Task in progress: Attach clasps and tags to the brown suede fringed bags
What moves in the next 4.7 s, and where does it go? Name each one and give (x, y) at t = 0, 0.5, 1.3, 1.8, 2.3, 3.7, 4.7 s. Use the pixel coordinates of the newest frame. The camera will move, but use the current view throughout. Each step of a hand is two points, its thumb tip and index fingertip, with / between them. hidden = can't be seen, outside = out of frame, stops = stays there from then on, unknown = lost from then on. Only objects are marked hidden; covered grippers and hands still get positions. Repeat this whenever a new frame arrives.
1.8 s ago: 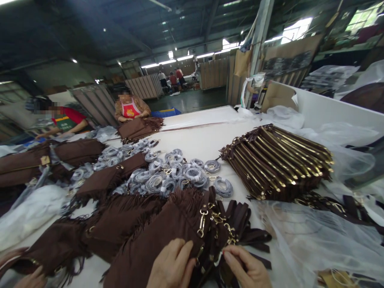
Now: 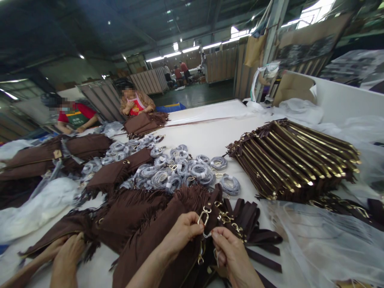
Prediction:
brown hang tag with white string: (217, 254) (219, 238) (222, 251) (213, 237) (209, 235) stops
left hand: (204, 227)/(201, 227) (211, 235)/(211, 246) (200, 225)/(203, 232) (199, 228)/(205, 233) (200, 233)/(205, 234) (198, 231)/(201, 237) (199, 232)/(203, 238)
right hand: (213, 229)/(212, 237) (223, 233)/(220, 239) (219, 239)/(217, 246) (211, 235)/(207, 239) (208, 234)/(206, 235) stops

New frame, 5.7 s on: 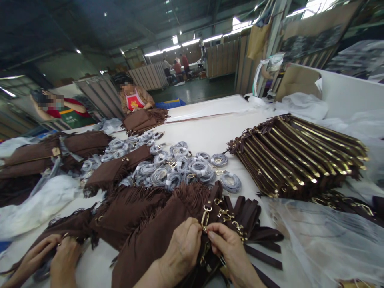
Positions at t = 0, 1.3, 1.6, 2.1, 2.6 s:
brown hang tag with white string: (223, 264) (223, 270) (224, 270) (196, 237) (199, 237)
left hand: (199, 231)/(204, 236) (198, 233)/(205, 231) (200, 235)/(205, 230) (184, 241)/(188, 245) (193, 246)/(201, 231)
right hand: (208, 230)/(205, 234) (205, 228)/(206, 230) (206, 228)/(206, 231) (207, 239)/(200, 232) (208, 243)/(200, 243)

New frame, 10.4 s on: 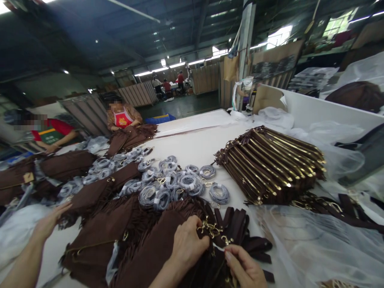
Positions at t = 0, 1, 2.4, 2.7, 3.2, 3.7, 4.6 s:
gold clasp on brown strap: (205, 228) (205, 227) (201, 211) (196, 210) (194, 209) (195, 210) (198, 219)
brown hang tag with white string: (221, 250) (209, 234) (226, 256) (227, 268) (226, 262) (225, 261) (226, 265)
left hand: (203, 237)/(202, 230) (203, 240)/(201, 232) (205, 223)/(200, 225) (204, 213)/(200, 223) (202, 211)/(199, 222) (203, 212)/(198, 222) (193, 226)/(195, 234)
right hand: (225, 249)/(222, 253) (211, 232)/(209, 240) (220, 233)/(218, 241) (211, 227)/(211, 236) (207, 221)/(207, 228) (203, 221)/(205, 227) (203, 225)/(203, 232)

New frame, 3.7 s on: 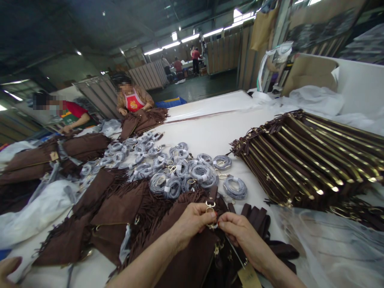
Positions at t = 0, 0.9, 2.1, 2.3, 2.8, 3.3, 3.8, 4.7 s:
gold clasp on brown strap: (211, 210) (213, 219) hidden hidden hidden hidden hidden hidden
brown hang tag with white string: (248, 276) (247, 280) (204, 236) (203, 236) (201, 235) stops
left hand: (221, 214)/(214, 223) (207, 227)/(209, 236) (200, 233)/(197, 242) (200, 232)/(198, 240) (197, 231)/(195, 240) (197, 232)/(195, 239) (197, 232)/(195, 236) (207, 232)/(208, 235)
right hand: (219, 222)/(220, 228) (219, 227)/(218, 232) (214, 231)/(206, 233) (213, 231)/(206, 235) (210, 232)/(204, 238) (208, 231)/(205, 239) (209, 234)/(206, 241) (211, 233)/(208, 242)

